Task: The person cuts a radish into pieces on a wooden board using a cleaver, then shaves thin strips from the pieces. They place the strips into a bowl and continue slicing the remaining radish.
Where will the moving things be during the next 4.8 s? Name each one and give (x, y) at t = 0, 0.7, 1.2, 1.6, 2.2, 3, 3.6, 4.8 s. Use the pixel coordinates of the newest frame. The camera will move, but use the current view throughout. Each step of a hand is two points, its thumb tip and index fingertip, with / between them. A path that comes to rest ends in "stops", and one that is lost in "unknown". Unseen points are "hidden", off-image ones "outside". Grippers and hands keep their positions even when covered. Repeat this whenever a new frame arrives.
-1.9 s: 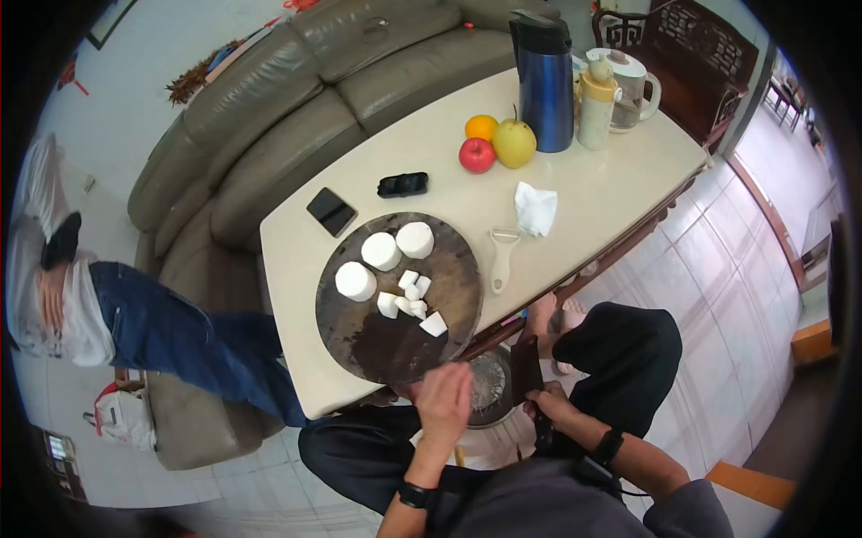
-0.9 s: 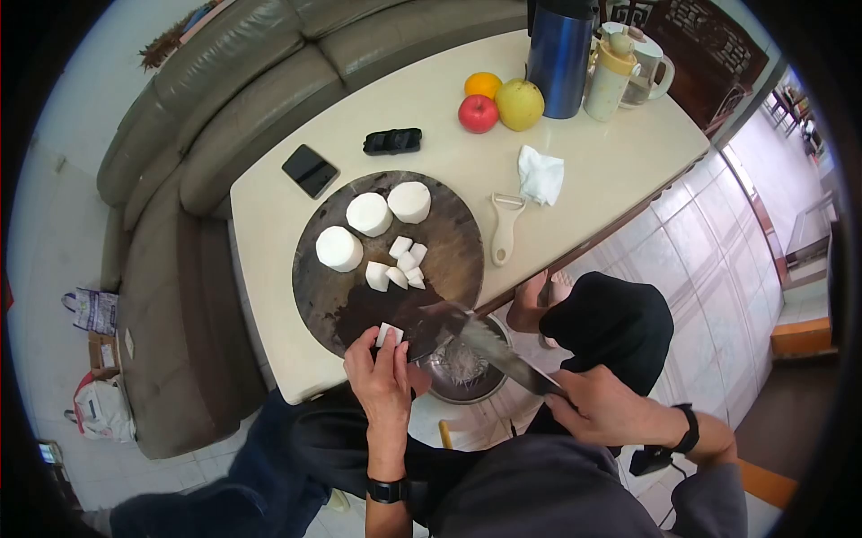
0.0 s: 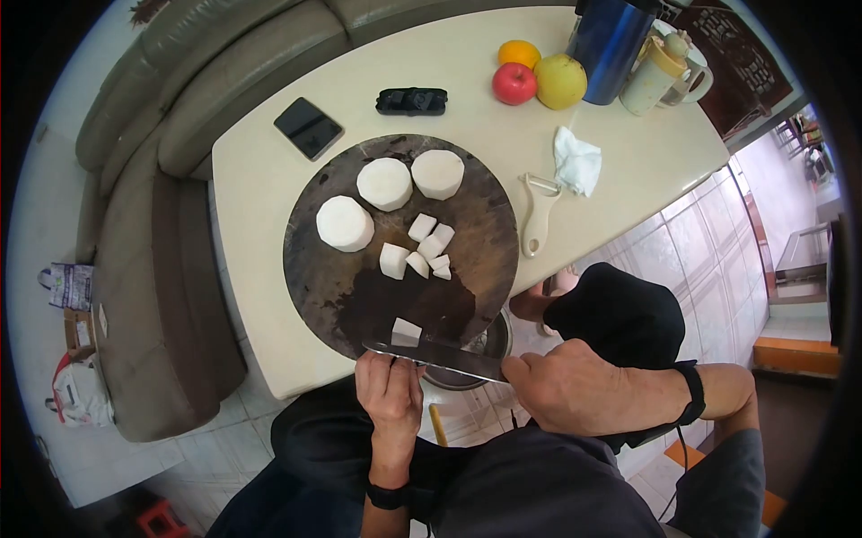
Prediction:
steel cleaver: (447, 359) (389, 327) (426, 323) (449, 329) (437, 320) (451, 327) (443, 315) (454, 334)
left hand: (411, 362)/(408, 354) (371, 337)/(365, 326) (408, 348)/(409, 332) (412, 348)/(419, 326) (410, 346)/(412, 325) (409, 347)/(410, 330) (412, 342)/(413, 333) (410, 340)/(409, 328)
right hand: (537, 397)/(529, 375) (470, 365)/(470, 347) (522, 373)/(509, 345) (537, 370)/(520, 333) (522, 360)/(522, 339) (540, 360)/(542, 341) (524, 366)/(523, 342) (541, 373)/(541, 354)

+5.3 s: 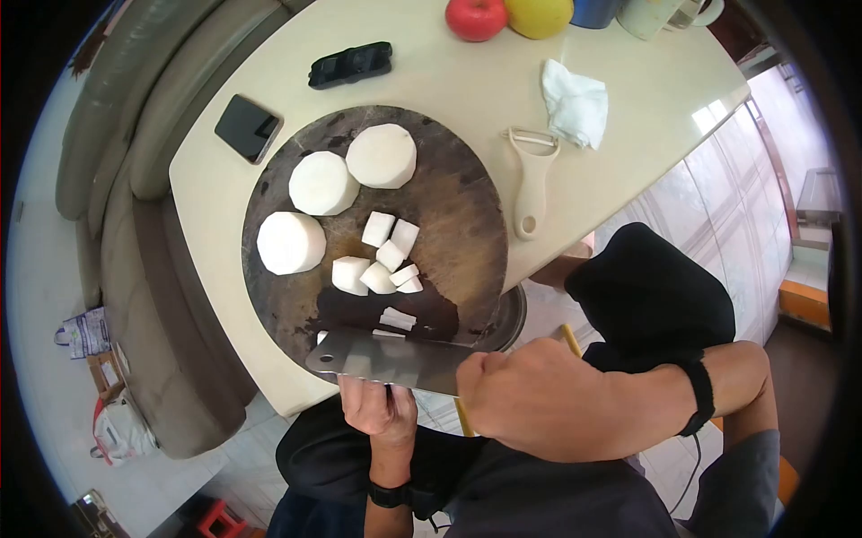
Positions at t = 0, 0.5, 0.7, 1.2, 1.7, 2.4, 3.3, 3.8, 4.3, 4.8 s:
steel cleaver: (397, 362) (418, 367) (423, 369) (393, 360) (419, 364) (409, 364) (422, 342) (422, 360) (427, 375) (391, 355)
left hand: (393, 364)/(388, 351) (391, 360)/(386, 355) (394, 364)/(385, 353) (396, 359)/(387, 350) (390, 362)/(385, 356) (388, 362)/(383, 349) (371, 367)/(359, 358) (395, 369)/(390, 356) (402, 380)/(397, 367) (343, 374)/(331, 343)
right hand: (502, 403)/(501, 382) (533, 401)/(536, 384) (536, 404)/(531, 380) (497, 401)/(495, 376) (543, 402)/(539, 386) (519, 401)/(519, 385) (528, 390)/(526, 371) (534, 400)/(532, 384) (545, 401)/(543, 381) (505, 414)/(514, 405)

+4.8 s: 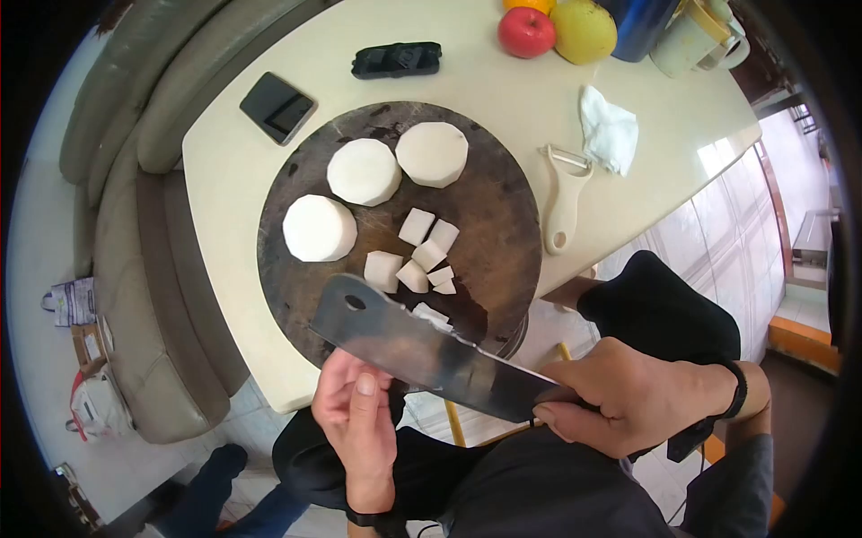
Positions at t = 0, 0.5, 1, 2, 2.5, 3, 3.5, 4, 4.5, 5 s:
steel cleaver: (434, 355) (459, 310) (462, 343) (465, 354) (471, 371) (461, 386) (431, 383) (444, 387) (434, 380) (419, 386)
left hand: (371, 373)/(360, 339) (408, 353)/(383, 326) (405, 354)/(394, 342) (421, 379)/(421, 368) (422, 391)/(421, 383) (426, 405)/(433, 385) (433, 398)/(437, 379) stops
right hand: (549, 417)/(554, 409) (557, 390)/(567, 388) (562, 401)/(572, 391) (581, 401)/(580, 380) (584, 408)/(581, 389) (583, 400)/(570, 369) (539, 403)/(539, 381) (560, 405)/(563, 389) (552, 407)/(546, 382) (534, 407)/(527, 384)

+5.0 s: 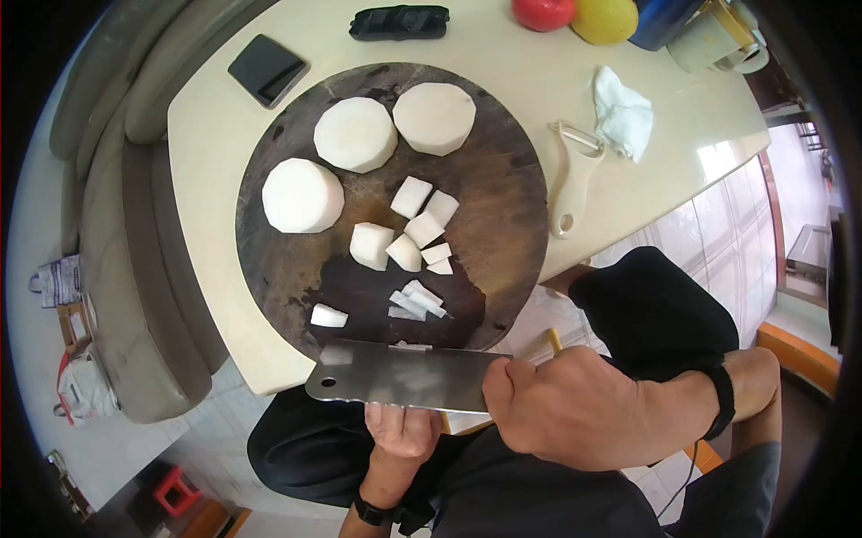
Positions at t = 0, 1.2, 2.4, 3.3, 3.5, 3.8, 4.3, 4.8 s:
steel cleaver: (407, 377) (435, 377) (445, 404) (528, 364) (521, 357) (534, 357) (524, 348) (499, 338)
left hand: (419, 390)/(426, 370) (415, 385)/(419, 369) (380, 416)/(381, 382) (451, 408)/(467, 396) (475, 389)/(480, 379) (470, 374)/(473, 363) (408, 352)/(402, 333) (402, 344)/(417, 338)
right hand: (532, 405)/(526, 380) (560, 413)/(557, 391) (538, 458)/(556, 462) (587, 415)/(594, 420) (585, 408)/(596, 406) (593, 410)/(596, 409) (589, 403)/(599, 396) (580, 404)/(583, 391)

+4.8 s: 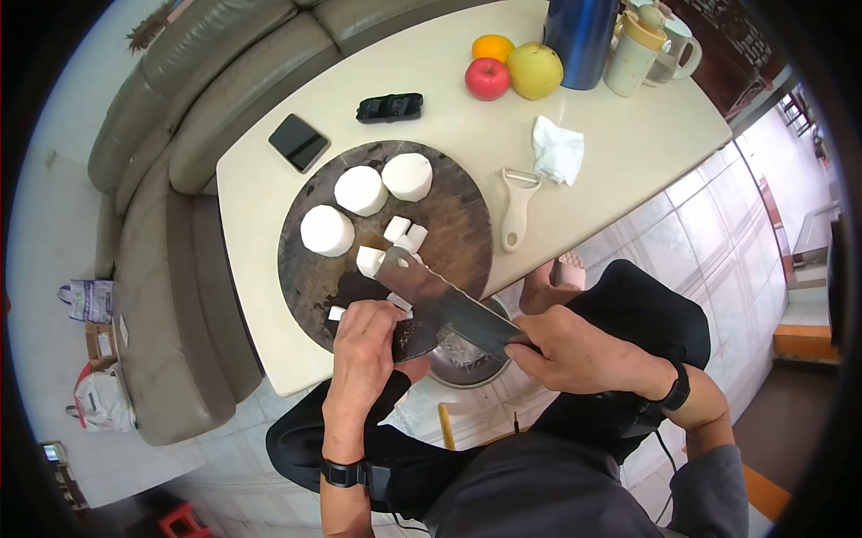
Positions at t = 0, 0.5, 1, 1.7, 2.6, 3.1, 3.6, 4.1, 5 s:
steel cleaver: (447, 304) (427, 339) (419, 368) (408, 358) (410, 346) (442, 314) (451, 308) (452, 314) (428, 348)
thin radish slice: (401, 313) (399, 343) (400, 347) hidden (399, 347) hidden hidden hidden hidden
left hand: (389, 325)/(398, 316) (404, 369)/(404, 352) (396, 381)/(401, 369) (398, 378)/(402, 362) (399, 372)/(400, 356) (430, 367)/(409, 329) (403, 334)/(374, 298) (401, 332)/(382, 310) (409, 362)/(406, 342)
right hand: (517, 354)/(524, 350) (511, 380)/(513, 365) (507, 405)/(506, 387) (499, 403)/(494, 378) (497, 398)/(491, 376) (504, 363)/(514, 353) (522, 363)/(526, 352) (528, 370)/(532, 354) (512, 393)/(512, 370)

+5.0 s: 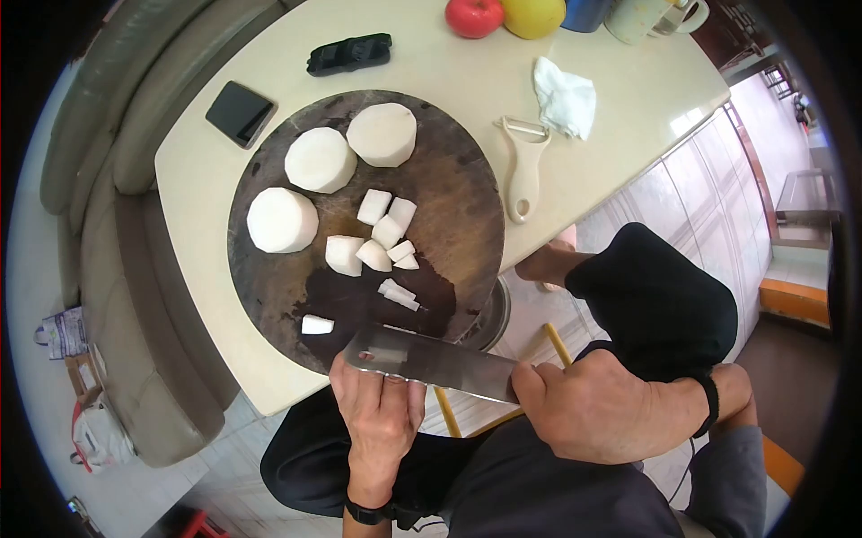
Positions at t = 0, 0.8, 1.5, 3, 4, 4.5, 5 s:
steel cleaver: (438, 364) (428, 364) (430, 361) (439, 348) (470, 368) (468, 426) (479, 415)
left hand: (410, 373)/(406, 354) (408, 377)/(405, 356) (409, 375)/(404, 354) (372, 411)/(366, 400) (390, 388)/(392, 369) (382, 386)/(390, 373) (384, 389)/(385, 378)
right hand: (548, 409)/(547, 383) (537, 412)/(540, 391) (547, 414)/(542, 391) (547, 397)/(553, 389) (556, 416)/(563, 413) (548, 459)/(552, 450) (551, 461)/(565, 451)

